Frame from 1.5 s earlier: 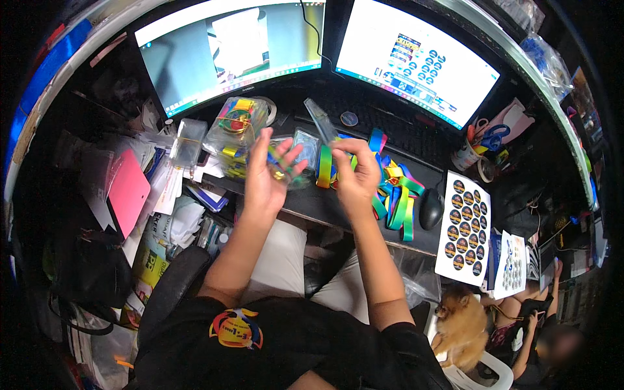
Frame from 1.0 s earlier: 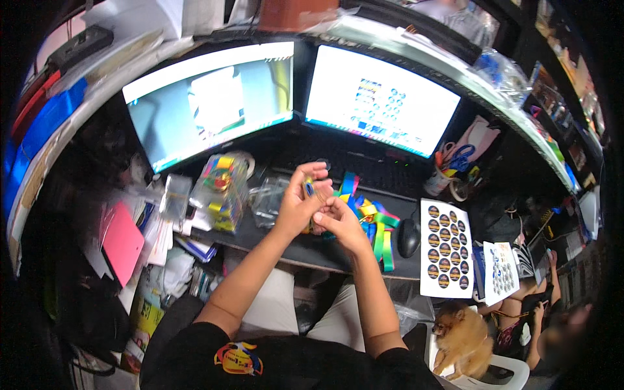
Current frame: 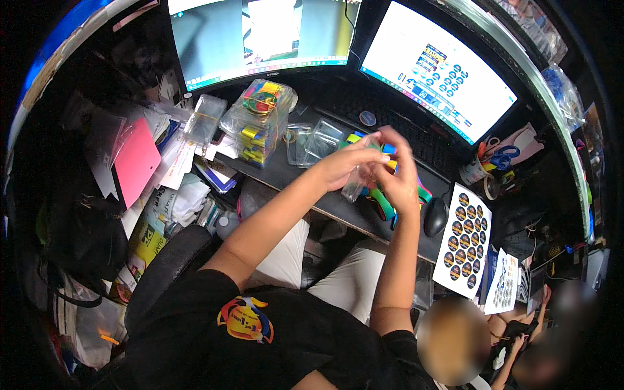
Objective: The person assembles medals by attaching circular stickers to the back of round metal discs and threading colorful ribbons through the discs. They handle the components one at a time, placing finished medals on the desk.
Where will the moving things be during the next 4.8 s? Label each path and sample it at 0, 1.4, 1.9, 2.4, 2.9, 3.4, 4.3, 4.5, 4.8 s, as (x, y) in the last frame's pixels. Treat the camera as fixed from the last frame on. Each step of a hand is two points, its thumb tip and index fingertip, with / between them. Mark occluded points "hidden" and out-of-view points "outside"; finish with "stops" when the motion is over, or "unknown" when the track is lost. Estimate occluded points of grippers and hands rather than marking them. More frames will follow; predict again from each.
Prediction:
stack of clear plastic sleeves: (357, 179) (319, 164) (320, 179) (289, 190) (289, 183) (303, 173) (312, 163) (306, 154) (328, 211)
rubber band: hidden (291, 135) (291, 135) (291, 137) (304, 135) (372, 135) (314, 163) (301, 175) (335, 184)
left hand: (380, 148)/(385, 139) (302, 174)/(287, 132) (316, 192)/(304, 140) (293, 198)/(274, 157) (282, 188)/(280, 156) (292, 176)/(298, 170) (300, 164)/(287, 142) (295, 152)/(289, 136) (324, 207)/(315, 162)
right hand: (375, 157)/(380, 141) (327, 169)/(334, 152) (328, 194)/(351, 150) (295, 134)/(303, 132) (310, 125)/(309, 127) (376, 140)/(374, 123) (321, 193)/(345, 182) (310, 209)/(312, 200) (373, 154)/(367, 166)

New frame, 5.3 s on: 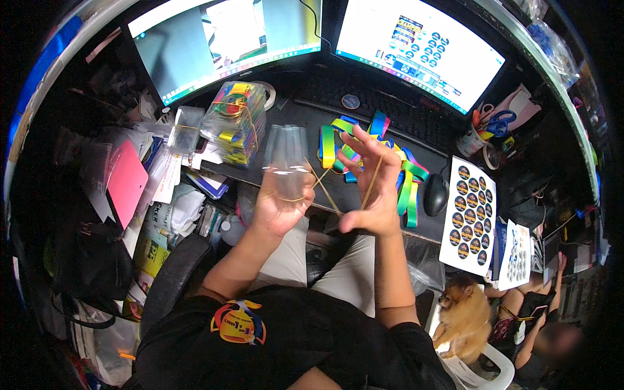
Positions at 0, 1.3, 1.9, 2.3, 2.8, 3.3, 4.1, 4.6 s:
stack of clear plastic sleeves: (288, 162) (201, 120) (210, 117) (210, 117) hidden hidden hidden hidden
banded bundle of clear plastic sleeves: (186, 131) hidden (187, 122) (190, 117) (199, 114) (190, 117) stops
pile of medals with rainbow ribbons: (386, 158) (386, 158) (386, 158) (386, 158) (386, 158) (386, 158) (361, 150) (317, 146)
left hand: (276, 162)/(300, 147) (196, 115)/(192, 111) (185, 130)/(171, 126) (192, 132)/(190, 115) (193, 135)/(189, 102) (177, 130)/(173, 128) (347, 153)/(349, 136) (328, 157)/(322, 135)
right hand: (339, 229)/(368, 139) (361, 186)/(372, 160) (356, 190)/(368, 168) (358, 194)/(367, 173) (358, 200)/(366, 181) (406, 191)/(396, 198) (345, 158)/(364, 146) (353, 106)/(353, 108)

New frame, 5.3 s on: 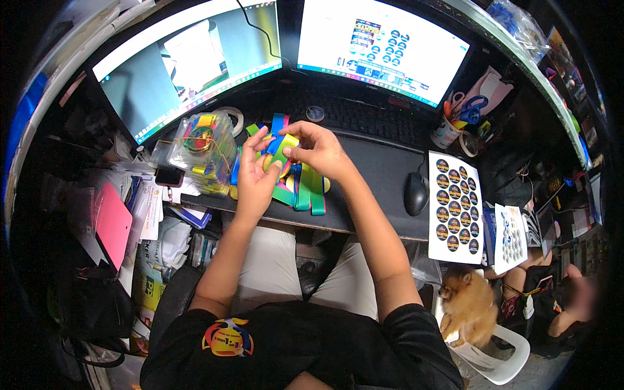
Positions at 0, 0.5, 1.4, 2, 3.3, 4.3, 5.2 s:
gold medal with rainbow ribbon: (278, 156) (302, 218) (296, 231) (324, 227) (348, 190) (345, 190) (342, 189)
round black sticker: (315, 113) (315, 113) (320, 120) (393, 158) (353, 192) (350, 192) (348, 199)
round black sticker: hidden hidden (320, 121) (393, 163) stops
left hand: (277, 162)/(269, 133) (303, 210)/(311, 222) (296, 223)/(307, 221) (322, 222)/(333, 219) (349, 197)/(352, 179) (344, 200)/(346, 179) (342, 197)/(343, 175)
right hand: (285, 153)/(282, 137) (314, 179)/(310, 176) (322, 124)/(326, 115) (398, 159)/(392, 149) (353, 200)/(361, 175) (357, 196)/(360, 180) (354, 207)/(358, 196)

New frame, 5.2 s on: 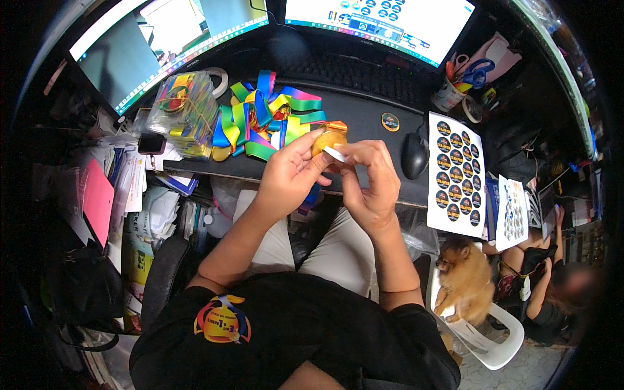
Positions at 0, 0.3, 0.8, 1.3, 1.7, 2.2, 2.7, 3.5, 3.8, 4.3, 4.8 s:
gold medal with rainbow ribbon: (330, 144) (334, 150) (339, 153) (341, 154) (340, 153) (340, 154) (344, 154) (348, 182) (362, 197) stops
round black sticker: (334, 154) (336, 154) (339, 154) (341, 154) (340, 154) (340, 155) (344, 155) (350, 184) (363, 198) stops
left hand: (329, 153)/(332, 130) (325, 149)/(336, 135) (327, 150)/(331, 137) (329, 148)/(332, 136) (327, 148)/(330, 135) (328, 149)/(329, 135) (328, 158)/(337, 140) (351, 171)/(361, 146) (366, 190)/(375, 164) (364, 182)/(379, 179) (358, 176)/(384, 181)
right hand: (343, 165)/(348, 152) (342, 158)/(352, 144) (356, 152)/(350, 153) (358, 154)/(350, 152) (356, 154)/(350, 150) (354, 152)/(349, 153) (352, 143)/(353, 144) (359, 186)/(361, 180) (376, 194)/(370, 189) (406, 220)/(409, 217) (392, 212)/(401, 203)

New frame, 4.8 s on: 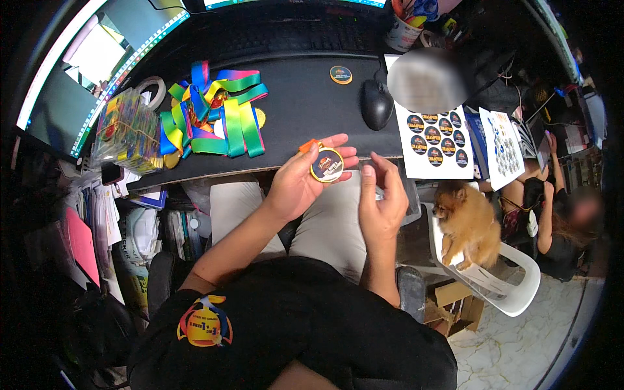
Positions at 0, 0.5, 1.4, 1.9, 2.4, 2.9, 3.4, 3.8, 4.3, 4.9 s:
gold medal with rainbow ribbon: (327, 165) (306, 161) (321, 128) (298, 124) (307, 122) (320, 120) (317, 120) (315, 121) (317, 120) (288, 132)
round black sticker: (327, 165) (306, 162) (322, 128) (313, 125) (307, 122) (320, 120) (317, 120) (315, 121) (317, 120) hidden
left hand: (311, 142)/(343, 140) (284, 135)/(319, 135) (72, 199)/(92, 213) (74, 266)/(102, 243) (241, 167)/(234, 152) (285, 193)/(294, 201) (247, 210)/(257, 202) (248, 193)/(297, 155) (287, 123)/(302, 151) (269, 102)/(300, 122)
right hand: (362, 171)/(371, 159) (309, 153)/(321, 138) (342, 107)/(334, 114) (322, 108)/(324, 104) (255, 179)/(253, 161) (300, 167)/(301, 157) (308, 144)/(312, 137) (307, 148)/(320, 133) (311, 140)/(329, 109) (285, 154)/(292, 148)

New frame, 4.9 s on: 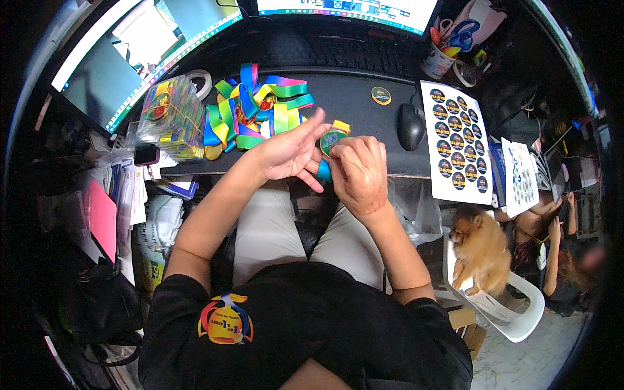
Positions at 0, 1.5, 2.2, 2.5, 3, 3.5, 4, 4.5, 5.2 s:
gold medal with rainbow ribbon: (333, 142) (332, 132) (333, 113) (327, 114) (330, 95) (320, 90) (315, 90) stops
left hand: (320, 111)/(342, 134) (325, 128)/(331, 108) (324, 106)/(331, 98) (327, 116)/(329, 102) (322, 112)/(317, 82) (292, 105)/(294, 92) (318, 110)/(321, 106) stops
right hand: (329, 162)/(336, 157) (338, 126)/(338, 129) (338, 107)/(338, 111) (332, 91)/(329, 92) (327, 78)/(329, 81) (316, 75)/(318, 77) (313, 79)/(317, 73) (320, 82)/(320, 74) (316, 85)/(322, 74)

